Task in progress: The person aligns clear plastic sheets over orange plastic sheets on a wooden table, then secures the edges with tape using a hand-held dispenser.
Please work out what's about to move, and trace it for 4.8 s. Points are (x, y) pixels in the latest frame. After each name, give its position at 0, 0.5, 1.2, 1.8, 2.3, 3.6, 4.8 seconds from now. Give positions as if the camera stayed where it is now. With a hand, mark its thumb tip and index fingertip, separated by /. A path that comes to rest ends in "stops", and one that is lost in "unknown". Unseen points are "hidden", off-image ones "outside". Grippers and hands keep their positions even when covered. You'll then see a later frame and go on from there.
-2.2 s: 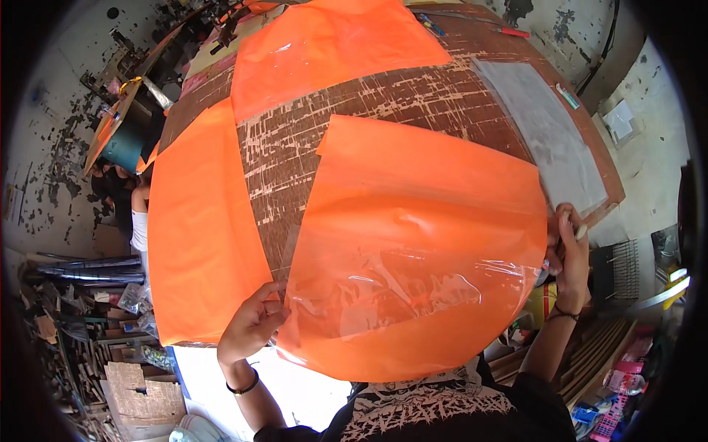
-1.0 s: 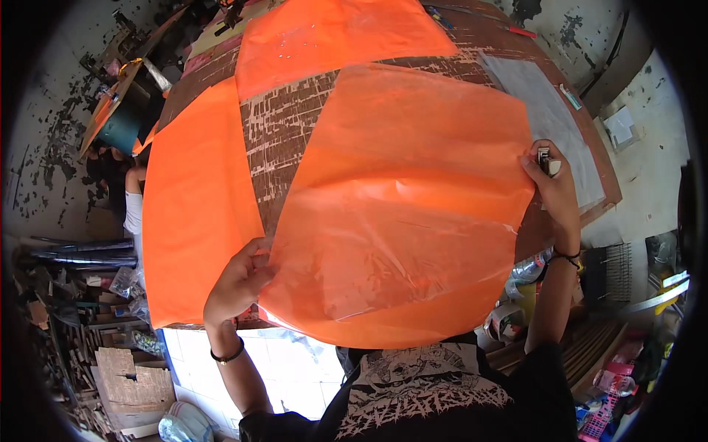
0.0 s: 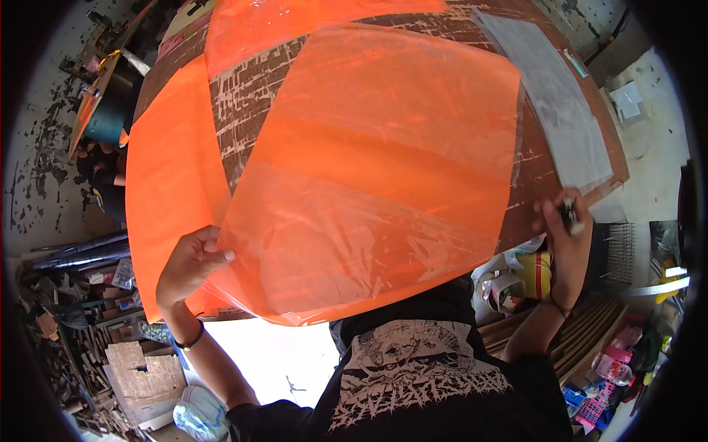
orange plastic sheet with clear overlay: (378, 166) (385, 170) (422, 134) (425, 166) (412, 174) (424, 158) (422, 157)
small metal stapler: (571, 217) (501, 75) (600, 151) (536, 274) (531, 283) (526, 263) (457, 296)
left hand: (231, 243)/(229, 224) (239, 237)/(240, 223) (290, 37)/(281, 9) (344, 293)/(318, 247) (348, 298)/(322, 258) (317, 182)/(281, 146) (365, 311)/(331, 282)
right hand: (545, 196)/(553, 197) (489, 77)/(498, 64) (585, 136)/(587, 142) (526, 259)/(531, 263) (510, 272)/(518, 274) (507, 255)/(512, 254) (432, 286)/(425, 289)

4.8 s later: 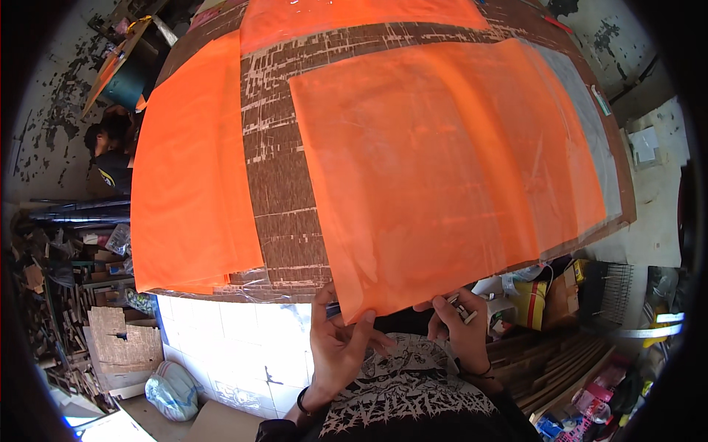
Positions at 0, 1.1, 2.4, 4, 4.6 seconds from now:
orange plastic sheet with clear overlay: (448, 166) (445, 200) (432, 208) (445, 192) (483, 215)
small metal stapler: (461, 309) (457, 325) (443, 323) (587, 286) (667, 243)
left hand: (368, 312)/(337, 278) (418, 293)/(431, 305) (428, 304)/(437, 305) (349, 311)/(366, 323) (112, 207)/(156, 152)
right hand: (438, 296)/(430, 298) (473, 308)/(441, 301) (450, 299)/(435, 296) (588, 269)/(577, 262) (659, 224)/(655, 206)

